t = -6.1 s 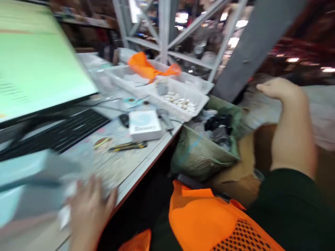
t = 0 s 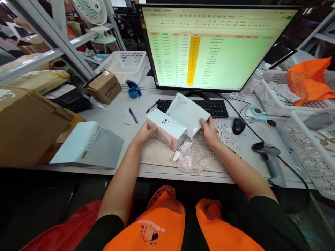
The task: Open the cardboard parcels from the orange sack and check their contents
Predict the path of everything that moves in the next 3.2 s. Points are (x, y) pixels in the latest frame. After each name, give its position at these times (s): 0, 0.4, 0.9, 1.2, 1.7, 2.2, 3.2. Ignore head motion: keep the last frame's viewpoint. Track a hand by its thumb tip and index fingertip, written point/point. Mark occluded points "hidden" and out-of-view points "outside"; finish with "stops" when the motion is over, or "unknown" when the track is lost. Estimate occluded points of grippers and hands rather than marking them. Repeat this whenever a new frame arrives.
pale blue beauty box: (88, 145) (88, 145) (88, 145) (88, 145) (88, 145) (87, 143) (86, 138)
pale blue beauty box: (166, 130) (160, 111) (161, 98) (155, 92) (144, 144) stops
pale blue beauty box: (188, 114) (228, 103) (218, 118) (211, 123) (205, 131) (203, 136) (203, 138)
left hand: (156, 125)/(157, 118) (143, 107)/(149, 105) (154, 111)/(154, 106) (154, 112)/(145, 103) (143, 165)/(144, 158) unknown
right hand: (200, 117)/(204, 110) (231, 110)/(221, 109) (244, 114)/(235, 113) (236, 115)/(228, 115) (223, 117)/(218, 119) (216, 120)/(215, 123) (216, 122)/(215, 127)

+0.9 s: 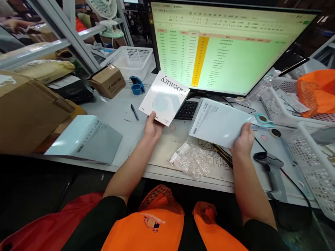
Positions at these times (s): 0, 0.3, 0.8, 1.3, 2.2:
pale blue beauty box: (86, 139) (86, 139) (86, 139) (85, 137) (84, 133)
pale blue beauty box: (164, 98) (158, 92) (142, 143) stops
pale blue beauty box: (221, 123) (213, 128) (206, 136) (202, 140) (202, 143)
left hand: (155, 110)/(156, 105) (155, 111)/(147, 102) (139, 164)/(140, 158) unknown
right hand: (249, 122)/(239, 119) (240, 123)/(231, 122) (226, 123)/(221, 124) (218, 126)/(217, 128) (218, 128)/(217, 133)

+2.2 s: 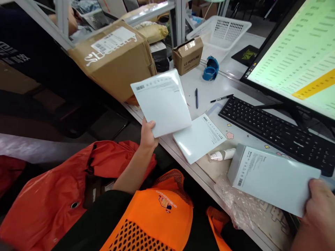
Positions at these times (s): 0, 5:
pale blue beauty box: (273, 179) (248, 169)
left hand: (152, 118)/(154, 109) (166, 130)/(145, 114)
right hand: (317, 178)/(302, 179) (286, 143)/(296, 138)

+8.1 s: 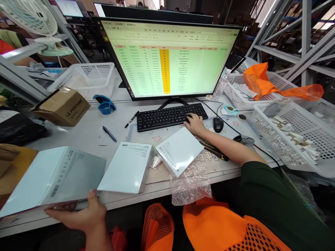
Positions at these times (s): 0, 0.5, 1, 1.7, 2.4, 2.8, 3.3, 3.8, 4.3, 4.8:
pale blue beauty box: hidden (58, 177) (58, 177) (25, 203) (120, 171) stops
pale blue beauty box: (180, 151) (180, 151) (180, 151) (180, 149) (192, 157) (204, 183) (198, 182) (199, 185) hidden hidden
right hand: (185, 122)/(186, 118) (185, 125)/(187, 119) (190, 123)/(190, 117) (193, 130)/(192, 128) (200, 145)/(198, 121) (217, 160)/(206, 137) (214, 174)/(206, 142) (216, 180)/(207, 146) unknown

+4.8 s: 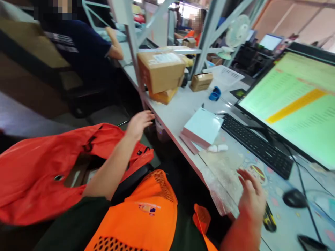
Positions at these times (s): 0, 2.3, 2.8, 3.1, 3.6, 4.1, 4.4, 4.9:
clear bubble wrap pouch: (222, 195) (222, 195) (216, 178) (220, 179) (228, 181) (230, 192) (230, 182) (232, 166)
bunch of small white bottles: (218, 148) (218, 148) (222, 146) (221, 153) (218, 152) (229, 176) (224, 164) (220, 173)
left hand: (144, 109)/(149, 110) outside (219, 154)/(217, 147) (219, 156)/(218, 161) (218, 158)/(215, 160) (226, 185)/(222, 181) (225, 177)/(219, 173) (207, 176)/(202, 170)
right hand: (244, 177)/(242, 171) (206, 174)/(207, 161) (215, 197)/(218, 186) unknown

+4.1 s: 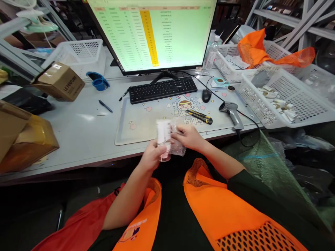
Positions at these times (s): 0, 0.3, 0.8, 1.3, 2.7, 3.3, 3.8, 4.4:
clear bubble wrap pouch: (177, 142) (172, 136) (160, 128) (157, 130) hidden hidden hidden hidden
bunch of small white bottles: (164, 137) (155, 134) (160, 142) (153, 131) hidden hidden hidden hidden
left hand: (166, 146)/(168, 143) (163, 140)/(163, 140) (157, 155)/(149, 157) (155, 136)/(143, 143) (167, 107)/(164, 103) (145, 99)/(141, 94) stops
right hand: (171, 134)/(182, 137) (178, 126)/(180, 133) (169, 130)/(175, 135) (159, 142)/(163, 143) outside/(325, 52) (198, 95)/(203, 88) (202, 98)/(205, 92) (202, 98)/(204, 92)

